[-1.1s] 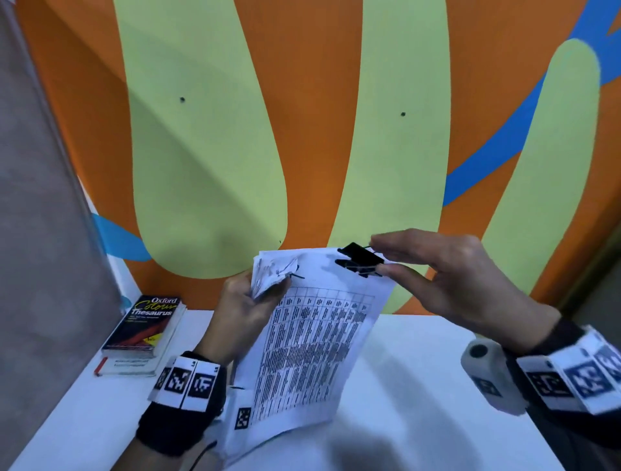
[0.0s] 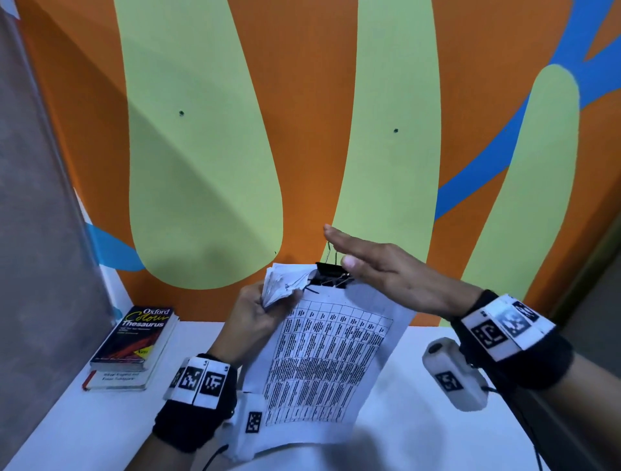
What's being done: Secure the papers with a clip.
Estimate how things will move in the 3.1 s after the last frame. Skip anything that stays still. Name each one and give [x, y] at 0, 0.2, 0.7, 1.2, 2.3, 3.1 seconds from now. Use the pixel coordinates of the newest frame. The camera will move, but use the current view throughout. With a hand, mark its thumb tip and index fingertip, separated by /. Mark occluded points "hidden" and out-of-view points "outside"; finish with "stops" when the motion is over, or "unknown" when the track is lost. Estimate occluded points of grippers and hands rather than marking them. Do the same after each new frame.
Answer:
stack of printed papers: [320, 357] [316, 359] [299, 346] [305, 342] [304, 396] [295, 403]
black binder clip: [332, 273] [336, 279] [304, 271] [296, 272] [295, 309] [285, 331]
left hand: [302, 292]/[299, 313] [303, 294]/[302, 308] [277, 286]/[274, 307] [284, 304]/[274, 305] [288, 380]/[264, 379] [240, 421]/[243, 394]
right hand: [340, 265]/[324, 230] [324, 328]/[320, 240] [349, 302]/[350, 282] [350, 308]/[355, 297] [343, 396]/[343, 394] [358, 426]/[348, 423]

